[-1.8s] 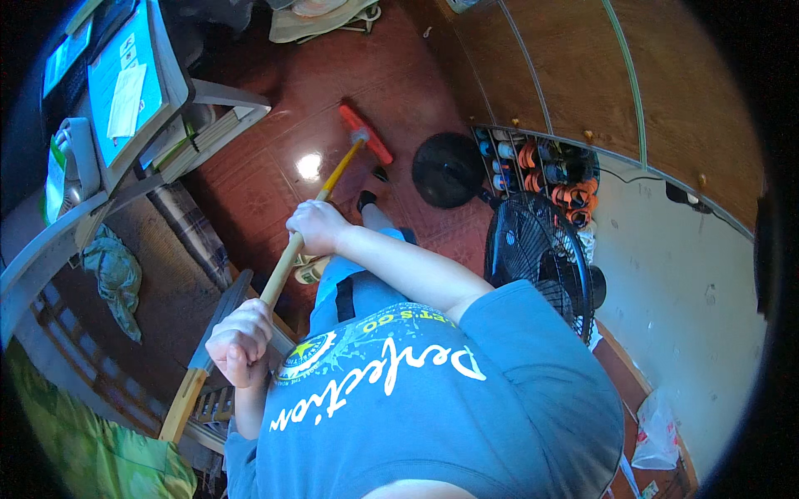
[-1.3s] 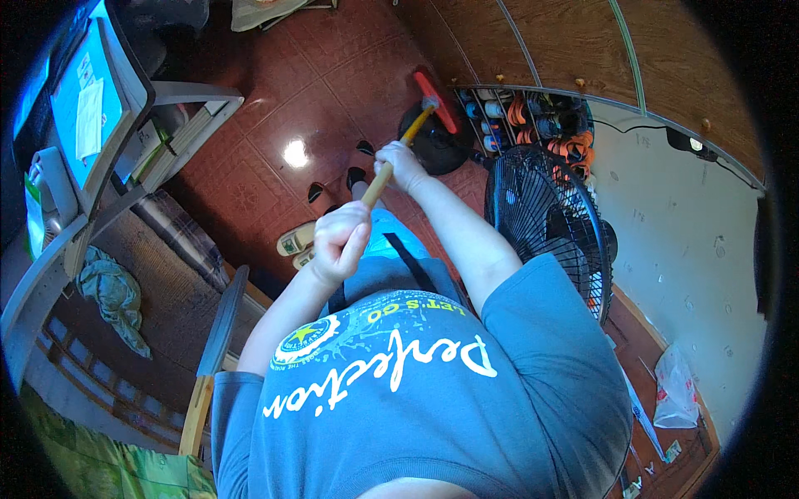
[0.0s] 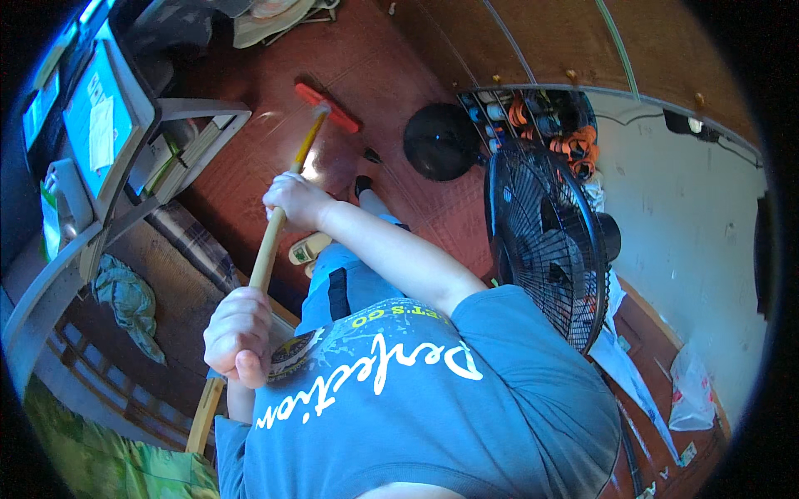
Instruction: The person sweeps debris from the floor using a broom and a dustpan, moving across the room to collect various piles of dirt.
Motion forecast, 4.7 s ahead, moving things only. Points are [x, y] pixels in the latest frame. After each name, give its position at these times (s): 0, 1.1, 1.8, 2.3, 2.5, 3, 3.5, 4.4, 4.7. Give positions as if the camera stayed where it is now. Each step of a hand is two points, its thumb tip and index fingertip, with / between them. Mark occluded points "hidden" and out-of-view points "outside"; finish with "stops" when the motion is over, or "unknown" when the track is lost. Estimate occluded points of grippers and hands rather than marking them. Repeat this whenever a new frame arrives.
red sponge mop with yellow handle: [297, 166] [226, 148] [219, 233] [202, 253] [202, 265] [194, 280] [197, 316] [205, 333] [188, 305]
left hand: [255, 348]/[263, 347] [239, 277]/[249, 279] [245, 374]/[251, 375] [201, 370]/[227, 372] [208, 380]/[234, 383] [219, 400]/[240, 395] [223, 427]/[240, 419] [230, 440]/[252, 433] [208, 390]/[227, 384]
right hand: [276, 214]/[280, 210] [267, 179]/[267, 174] [274, 255]/[272, 248] [246, 260]/[246, 256] [249, 278]/[250, 271] [248, 279]/[245, 273] [242, 316]/[239, 312] [253, 330]/[251, 326] [231, 292]/[228, 289]

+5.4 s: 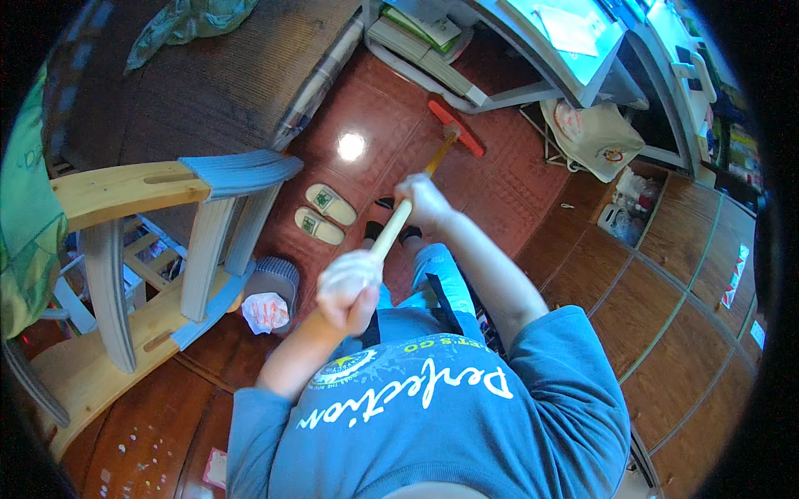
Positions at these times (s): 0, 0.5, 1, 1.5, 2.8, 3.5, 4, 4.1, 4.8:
red sponge mop with yellow handle: [428, 171] [336, 167] [328, 177] [333, 124] [409, 159] [365, 158] [399, 224] [365, 208] [350, 239]
left hand: [370, 287]/[366, 297] [310, 352]/[312, 348] [371, 327]/[356, 328] [374, 259]/[369, 263] [500, 291]/[478, 300] [458, 264]/[444, 280] [526, 372]/[503, 367] [495, 314]/[478, 319] [498, 339]/[484, 337]
right hand: [393, 215]/[400, 209] [328, 223]/[330, 216] [339, 224]/[339, 220] [343, 170]/[347, 163] [414, 208]/[423, 198] [375, 195]/[385, 191] [413, 253]/[421, 243] [384, 235]/[389, 223] [381, 264]/[380, 255]

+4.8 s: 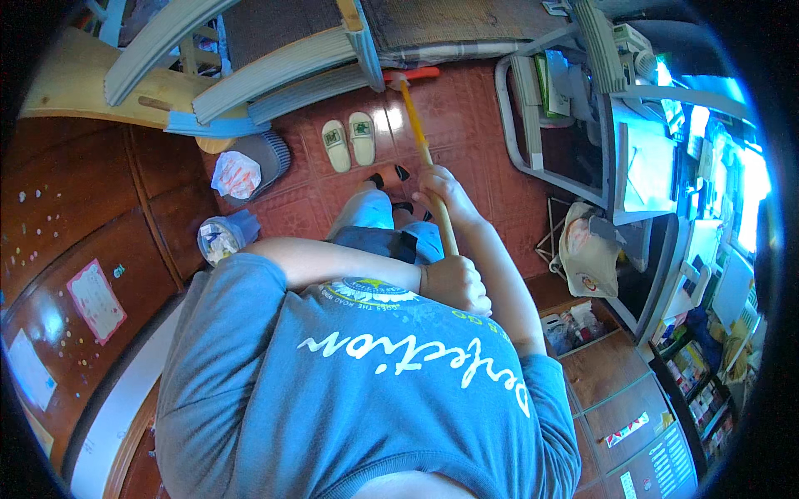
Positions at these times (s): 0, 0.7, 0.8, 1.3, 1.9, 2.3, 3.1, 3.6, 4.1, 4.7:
red sponge mop with yellow handle: [426, 156] [465, 194] [474, 201] [461, 195] [452, 195] [448, 246] [358, 250] [396, 263] [416, 281] [260, 198]
left hand: [482, 312]/[470, 304] [509, 336]/[504, 327] [511, 348]/[511, 339] [492, 323]/[486, 318] [495, 327]/[487, 321] [483, 380]/[481, 372] [371, 367]/[368, 356] [416, 392]/[419, 380] [436, 391]/[430, 378] [305, 311]/[299, 304]
right hand: [417, 196]/[422, 190] [466, 236]/[468, 229] [475, 240]/[474, 233] [459, 220]/[454, 220] [445, 229]/[451, 229] [449, 284]/[448, 278] [365, 260]/[369, 263] [402, 275]/[410, 279] [425, 287]/[431, 288] [289, 216]/[298, 215]

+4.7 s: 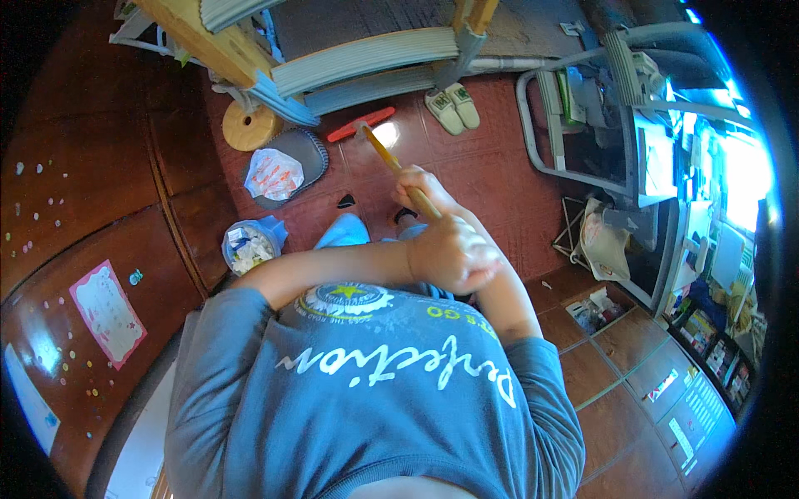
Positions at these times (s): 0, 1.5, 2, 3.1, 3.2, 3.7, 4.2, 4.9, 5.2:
red sponge mop with yellow handle: [396, 168] [397, 223] [385, 185] [452, 271] [469, 279] [521, 232] [485, 291] [473, 267] [429, 271]
left hand: [491, 270]/[480, 266] [478, 326]/[466, 320] [450, 289]/[438, 286] [465, 384]/[461, 378] [479, 397]/[476, 389] [502, 304]/[493, 300] [480, 382]/[468, 370] [444, 344]/[435, 342] [404, 372]/[394, 366]
right hand: [400, 197]/[411, 196] [401, 245]/[411, 245] [379, 210]/[388, 211] [430, 276]/[434, 282] [449, 282]/[453, 289] [489, 256]/[497, 243] [459, 302]/[472, 304] [435, 267]/[443, 264] [382, 270]/[392, 272]

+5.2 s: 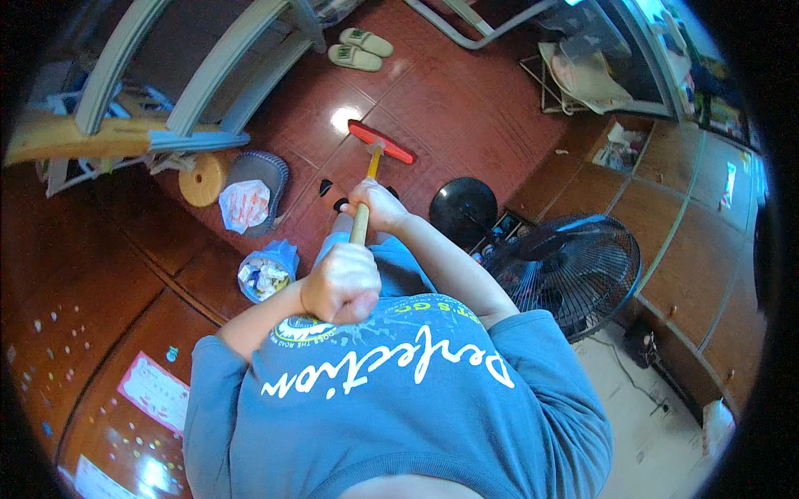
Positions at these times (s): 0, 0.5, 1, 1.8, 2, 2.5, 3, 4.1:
red sponge mop with yellow handle: [371, 177] [333, 196] [300, 226] [238, 324] [240, 335] [220, 376] [140, 442] [139, 228]
left hand: [375, 292]/[362, 292] [349, 289]/[351, 300] [341, 300]/[339, 306] [248, 378]/[256, 380] [251, 378]/[259, 383] [210, 447]/[220, 444] outside [169, 265]/[179, 268]
right hand: [345, 212]/[359, 209] [332, 235]/[341, 224] [323, 229]/[334, 220] [272, 310]/[280, 301] [276, 322]/[280, 312] [258, 353]/[262, 343] [156, 407]/[153, 394] [164, 232]/[165, 230]

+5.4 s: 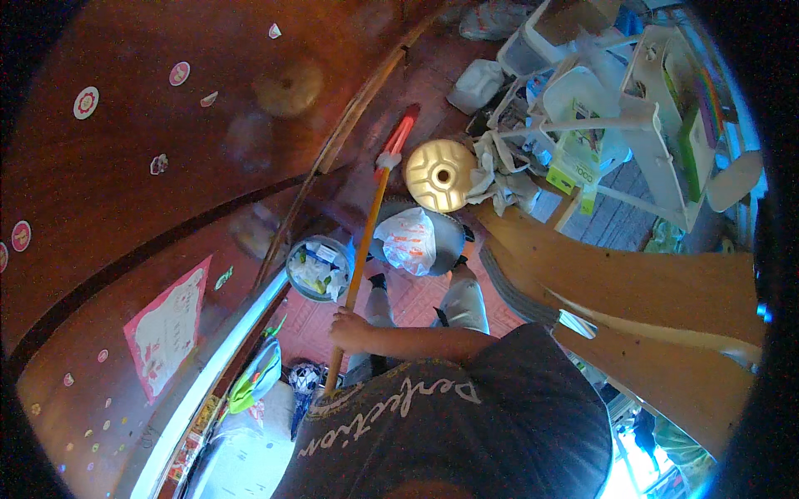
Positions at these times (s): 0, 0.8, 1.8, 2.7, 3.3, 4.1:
red sponge mop with yellow handle: [356, 281] [393, 220] [374, 271] [350, 324] [339, 338] [358, 336]
left hand: [327, 402]/[330, 411] [347, 329]/[354, 346] [368, 375]/[376, 393] [362, 404]/[374, 423] [347, 408]/[362, 426] [370, 411]/[383, 427]
right hand: [346, 337]/[345, 336] [383, 260]/[382, 257] [380, 299]/[379, 296] [370, 334]/[371, 331] [365, 341]/[365, 337] [384, 325]/[385, 324]

